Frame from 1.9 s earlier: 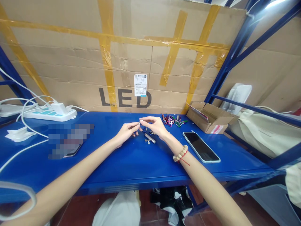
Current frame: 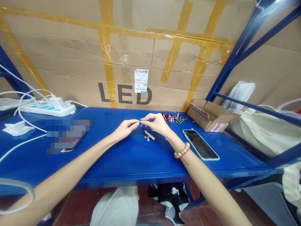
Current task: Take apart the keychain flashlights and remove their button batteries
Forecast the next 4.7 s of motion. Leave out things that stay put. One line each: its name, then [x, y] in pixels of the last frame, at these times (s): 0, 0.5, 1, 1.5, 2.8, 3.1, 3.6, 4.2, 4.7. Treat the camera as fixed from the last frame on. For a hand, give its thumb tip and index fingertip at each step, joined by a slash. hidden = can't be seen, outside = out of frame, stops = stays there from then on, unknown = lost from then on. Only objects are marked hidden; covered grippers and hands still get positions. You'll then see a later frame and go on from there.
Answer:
blue keychain flashlight: [140, 122] [141, 125] [139, 125] [138, 124] [133, 121] [134, 121] [134, 121] [134, 122] [131, 122]
left hand: [141, 123]/[142, 127] [142, 127]/[144, 129] [140, 125]/[143, 127] [137, 125]/[141, 127] [139, 120]/[136, 118] [141, 121]/[136, 119] [140, 121]/[137, 119] [139, 119]/[137, 120] [140, 118]/[135, 123]
right hand: [141, 121]/[140, 123] [141, 125]/[142, 128] [139, 125]/[142, 128] [137, 124]/[140, 127] [146, 125]/[144, 123] [147, 127]/[144, 128] [145, 125]/[146, 123] [148, 126]/[147, 125] [140, 123]/[141, 119]

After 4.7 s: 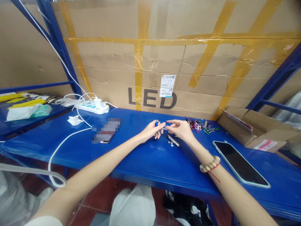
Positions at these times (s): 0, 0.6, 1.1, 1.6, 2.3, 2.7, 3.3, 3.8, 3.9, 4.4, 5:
left hand: [167, 122]/[160, 126] [164, 122]/[156, 123] [166, 124]/[157, 125] [164, 120]/[160, 125] [163, 124]/[157, 127] [163, 124]/[157, 126] [160, 132]/[156, 131] [157, 125]/[152, 124] [157, 127]/[151, 125] [163, 120]/[158, 124] [162, 127]/[154, 127]
right hand: [165, 127]/[165, 122] [164, 126]/[161, 121] [162, 131]/[159, 128] [163, 127]/[162, 124] [162, 132]/[164, 136] [162, 130]/[163, 135] [163, 127]/[160, 126] [163, 128]/[161, 129] [164, 125]/[162, 126] [166, 124]/[164, 126] [160, 139]/[159, 136]

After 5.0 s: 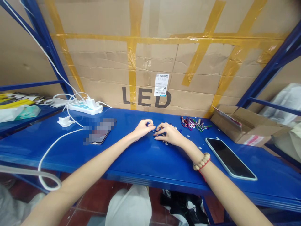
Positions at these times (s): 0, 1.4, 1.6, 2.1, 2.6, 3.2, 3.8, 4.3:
blue keychain flashlight: [149, 124] [154, 135] [154, 134] [150, 127] [150, 125] [151, 126] [153, 127] [154, 124]
blue flashlight cap: hidden hidden hidden hidden hidden [156, 129] [162, 121] [157, 124]
left hand: [156, 126]/[148, 127] [155, 138]/[154, 141] [154, 139]/[154, 142] [153, 130]/[149, 131] [152, 126]/[150, 128] [153, 126]/[152, 129] [159, 128]/[154, 129] [154, 126]/[153, 129]
right hand: [155, 138]/[153, 136] [155, 136]/[159, 143] [155, 136]/[158, 144] [156, 131]/[159, 131] [156, 133]/[155, 134] [154, 132]/[157, 136] [162, 121]/[159, 123] [156, 125]/[157, 131]

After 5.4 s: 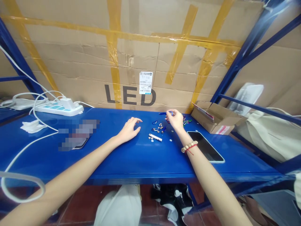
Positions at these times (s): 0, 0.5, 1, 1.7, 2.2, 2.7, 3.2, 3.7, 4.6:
blue keychain flashlight: [166, 114] [176, 117] hidden hidden hidden hidden hidden hidden hidden
silver keychain flashlight: [156, 137] [153, 136] [145, 122] [142, 122] [141, 121] [139, 124] [136, 123] [138, 126] [133, 121]
left hand: [140, 127]/[142, 123] [152, 138]/[153, 136] [145, 123]/[144, 123] [143, 125]/[143, 122] [140, 125]/[141, 124] [140, 127]/[140, 126] [140, 124]/[136, 125] [140, 128]/[137, 129] [140, 124]/[134, 125]
right hand: [167, 112]/[167, 111] [174, 119]/[176, 114] [155, 121]/[153, 121] [146, 126]/[147, 126] [145, 120]/[143, 120] [142, 127]/[140, 124] [142, 135]/[142, 135] [140, 124]/[138, 126] [161, 127]/[160, 125]

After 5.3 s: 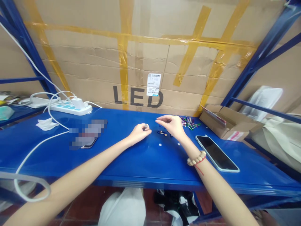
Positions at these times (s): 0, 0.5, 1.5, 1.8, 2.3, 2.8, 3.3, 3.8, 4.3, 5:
silver keychain flashlight: [145, 127] [145, 128] [138, 121] [142, 120] [129, 114] [143, 123] [140, 121] [143, 122] [144, 124] [147, 126]
small silver flashlight cap: hidden hidden [167, 126] [167, 126] [167, 126] [167, 126] [167, 126] [167, 126] [165, 125] [155, 118]
left hand: [151, 131]/[145, 131] [150, 132]/[148, 133] [142, 124]/[138, 125] [145, 124]/[142, 124] [134, 116]/[131, 117] [149, 123]/[142, 126] [147, 121]/[140, 125] [148, 123]/[142, 126] [151, 124]/[145, 128] [153, 129]/[148, 130]
right hand: [156, 121]/[157, 120] [148, 127]/[145, 128] [179, 118]/[180, 116] [233, 104]/[233, 101] [147, 118]/[146, 113] [148, 120]/[149, 121] [203, 102]/[202, 101] [224, 110]/[221, 112] [165, 126]/[166, 125] [155, 119]/[153, 117]

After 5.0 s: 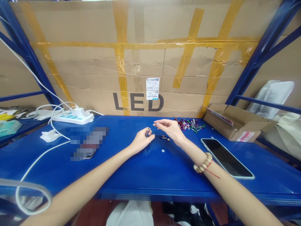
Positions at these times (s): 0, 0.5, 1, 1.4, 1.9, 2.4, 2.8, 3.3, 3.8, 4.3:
silver keychain flashlight: [148, 132] [150, 129] [152, 132] [153, 138] [154, 134] [153, 132] [152, 131] [152, 131] [153, 139] [155, 140]
small silver flashlight cap: [155, 124] [156, 125] [153, 131] [154, 137] [156, 133] [156, 132] [155, 129] [157, 130] [158, 138] [160, 138]
left hand: [155, 135]/[149, 136] [154, 130]/[153, 134] [154, 133]/[156, 134] [153, 140]/[152, 140] [155, 135]/[157, 136] [153, 133]/[156, 133] [154, 132]/[156, 130] [156, 130]/[157, 131] [158, 139]/[155, 142] [159, 140]/[155, 142]
right hand: [155, 124]/[153, 122] [155, 124]/[154, 124] [154, 130]/[154, 131] [155, 136]/[158, 143] [155, 130]/[159, 139] [154, 130]/[159, 140] [154, 126]/[159, 138] [157, 130]/[157, 131] [160, 138]/[161, 143] [162, 139]/[164, 146]

